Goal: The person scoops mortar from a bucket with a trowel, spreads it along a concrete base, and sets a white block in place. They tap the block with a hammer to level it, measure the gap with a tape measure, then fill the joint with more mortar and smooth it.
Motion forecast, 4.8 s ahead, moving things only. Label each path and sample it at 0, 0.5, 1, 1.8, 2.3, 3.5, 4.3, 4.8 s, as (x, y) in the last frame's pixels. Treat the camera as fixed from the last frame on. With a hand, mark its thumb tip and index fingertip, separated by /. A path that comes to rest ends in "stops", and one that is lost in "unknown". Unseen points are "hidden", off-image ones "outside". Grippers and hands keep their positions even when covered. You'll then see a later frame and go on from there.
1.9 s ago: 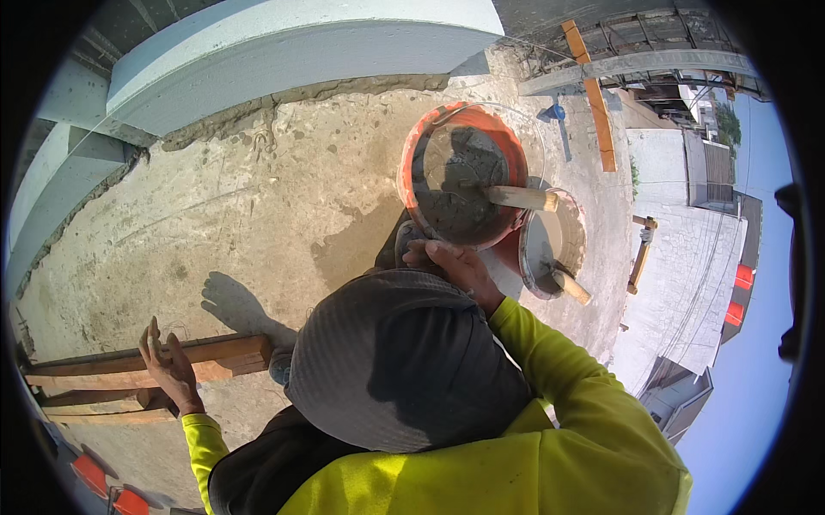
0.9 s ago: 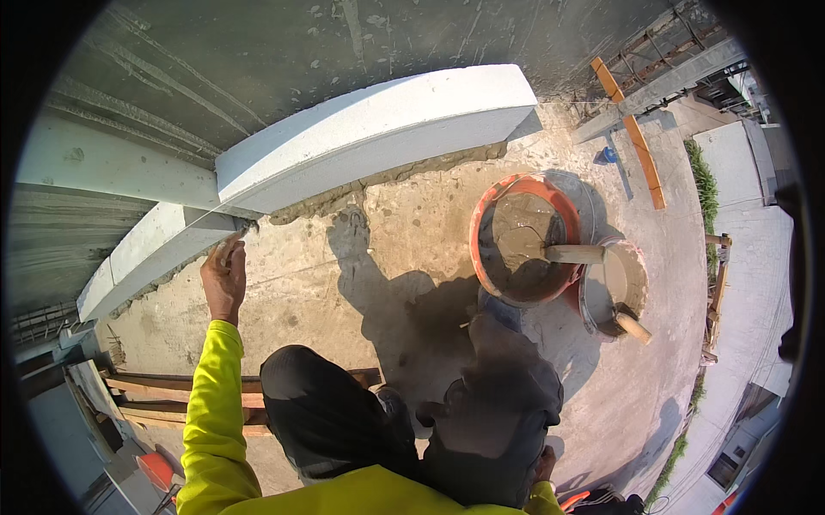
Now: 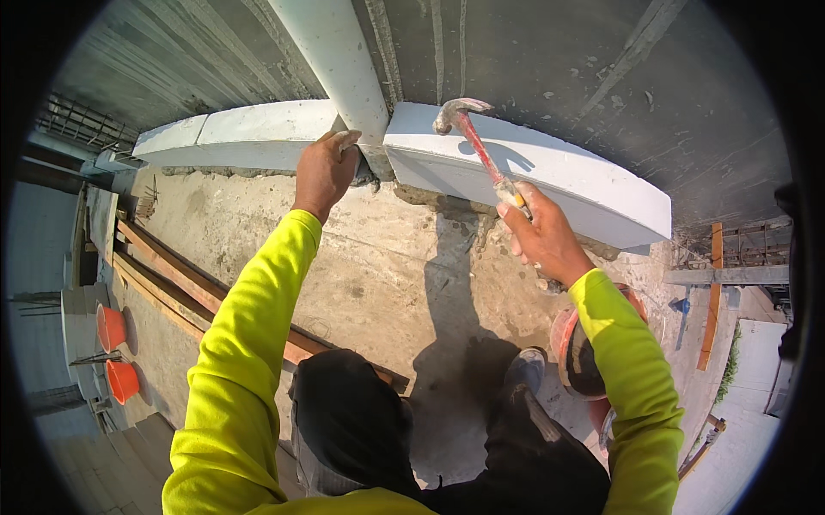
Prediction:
red-handled claw hammer: (487, 161) (561, 261) (552, 276) (471, 155) (469, 156) (482, 154) (498, 150) (474, 142)
left hand: (355, 150)/(362, 136) (390, 130)/(398, 109) (356, 114)/(378, 93) (393, 122)/(392, 117) (391, 130)/(391, 120) (373, 134)/(375, 118) (379, 136)/(379, 120) (382, 138)/(383, 124)
right hand: (506, 213)/(508, 206) (544, 310)/(544, 304) (540, 332)/(550, 318) (490, 202)/(490, 160) (489, 203)/(488, 165) (495, 208)/(497, 172) (510, 203)/(513, 163) (494, 196)/(496, 161)

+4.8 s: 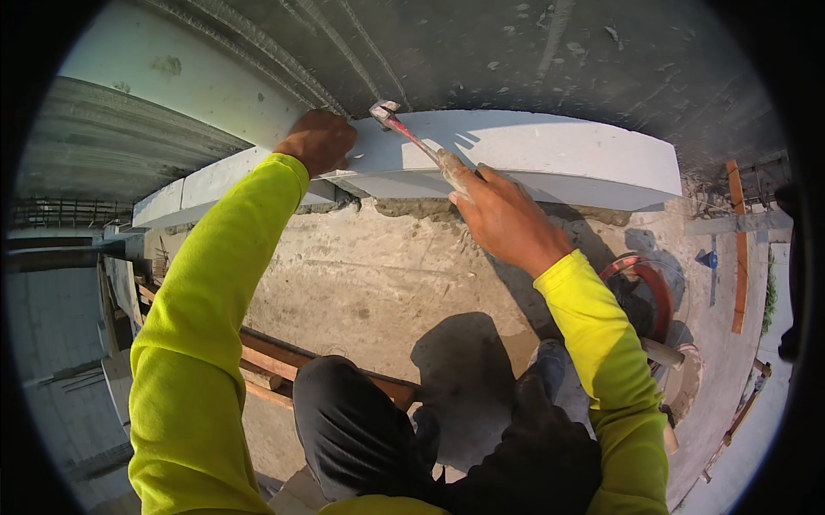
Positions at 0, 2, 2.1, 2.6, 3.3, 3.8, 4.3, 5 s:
red-handled claw hammer: (423, 147) (625, 261) (629, 261) (509, 140) (431, 149) (437, 185) (447, 342) (469, 347)
left hand: (339, 163)/(336, 148) (329, 164)/(325, 148) (332, 165)/(327, 148) (333, 164)/(329, 148) (339, 163)/(335, 148) (341, 163)/(336, 147) (331, 159)/(328, 145) (325, 135)/(322, 129)
right hand: (459, 201)/(454, 159) (613, 252)/(607, 258) (604, 266)/(603, 265) (524, 200)/(531, 158) (467, 199)/(460, 158) (465, 243)/(465, 195) (470, 366)/(462, 341) (620, 489)/(613, 485)

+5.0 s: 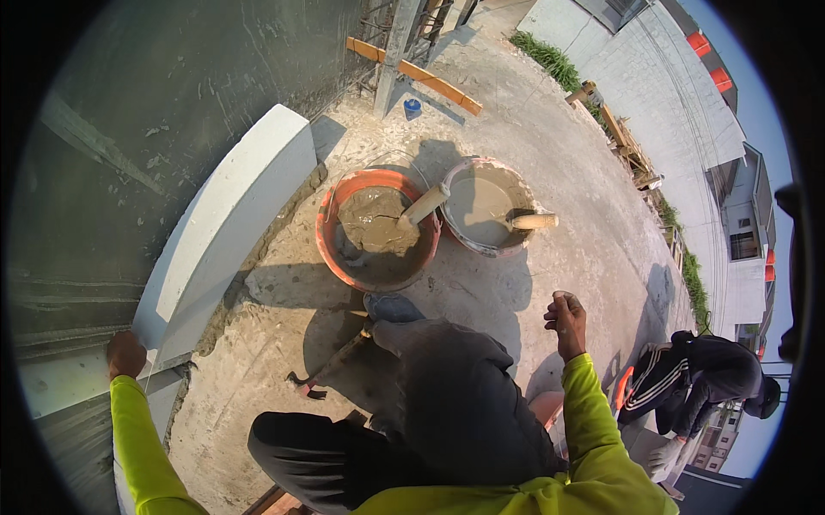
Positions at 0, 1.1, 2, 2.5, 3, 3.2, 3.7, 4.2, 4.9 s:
cement-coated pale bucket of gray slurry: (486, 206) (540, 237) (563, 199) stops
silver tape measure: hidden hidden hidden hidden hidden hidden outside outside (541, 514)
left hand: (137, 348)/(132, 346) (266, 282)/(252, 259) (301, 374)/(283, 361) (403, 476)/(392, 477) (403, 500)/(401, 495) (411, 482)/(397, 483) outside outside outside
right hand: (557, 292)/(553, 296) (595, 216)/(583, 217) (557, 138)/(550, 131) (453, 106)/(437, 98) (569, 80)/(569, 87) (558, 87)/(563, 86) (319, 218)/(297, 195) (256, 185)/(236, 165) (238, 349)/(209, 342)

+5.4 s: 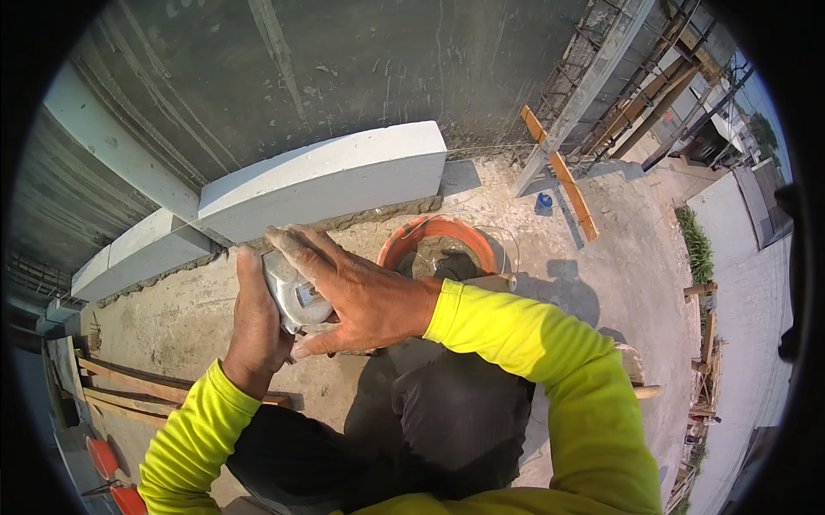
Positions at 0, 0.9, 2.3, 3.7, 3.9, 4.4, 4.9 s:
silver tape measure: (297, 290) (486, 205) (414, 141) (395, 159) stops
left hand: (234, 248)/(307, 246) (481, 227)/(475, 191) (424, 141)/(426, 130) (396, 165)/(407, 143) stops
right hand: (305, 343)/(275, 236) (507, 202)/(500, 198) (509, 147)/(500, 149) (511, 140)/(507, 145) stops

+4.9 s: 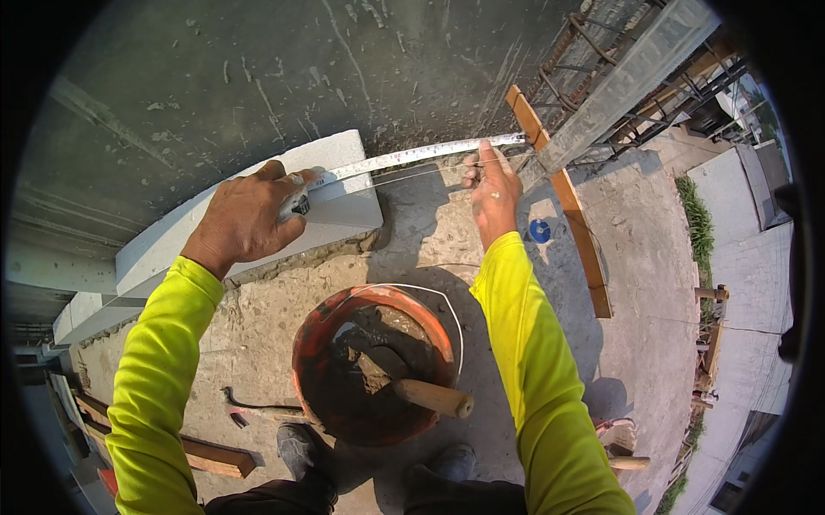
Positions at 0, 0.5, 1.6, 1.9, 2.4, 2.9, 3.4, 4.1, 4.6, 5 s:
wooden-handled pointed mortar trowel: (400, 388) (400, 388) (400, 388) (400, 388) (410, 371) (412, 322) (415, 366) (370, 364) (357, 373) (185, 385)
silver tape measure: (294, 201) (164, 347) hidden hidden hidden hidden hidden hidden hidden hidden
left hand: (292, 219)/(309, 170) (178, 364)/(133, 289) unknown
right hand: (484, 143)/(479, 143) (498, 222)/(482, 222) (413, 154)/(424, 100) (415, 174)/(431, 125) (441, 392)/(423, 361) (474, 352)/(461, 329) (439, 420)/(452, 395) (361, 420)/(372, 402) (392, 438)/(399, 411) (225, 428)/(216, 405)

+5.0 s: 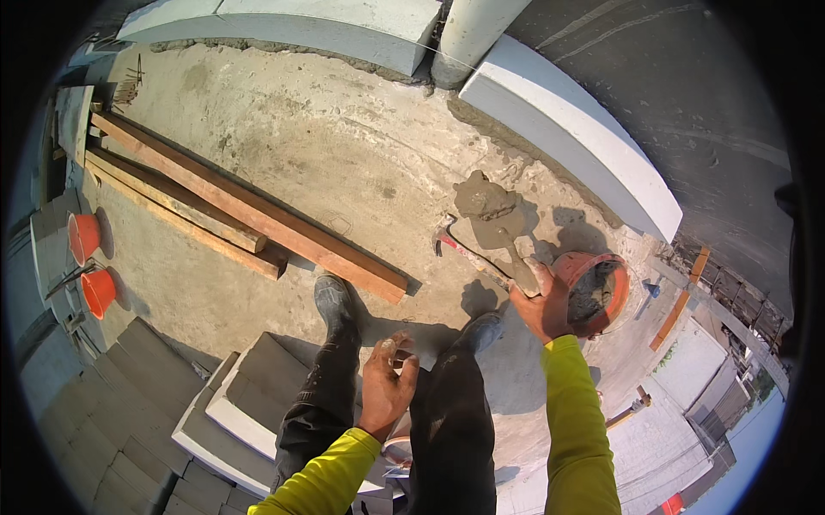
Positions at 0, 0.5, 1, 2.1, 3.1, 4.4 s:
wooden-handled pointed mortar trowel: (496, 221) (433, 132) (503, 231) (604, 308) (430, 149) (585, 303)
left hand: (411, 359)/(408, 335) (367, 333)/(362, 309) (388, 328)/(385, 309) (447, 352)/(441, 333) (366, 326)/(362, 306) (438, 345)/(434, 328)
right hand: (516, 284)/(525, 262) (473, 166)/(476, 156) (503, 286)/(513, 270) (583, 330)/(589, 330) (466, 171)/(470, 169) (577, 318)/(575, 324)

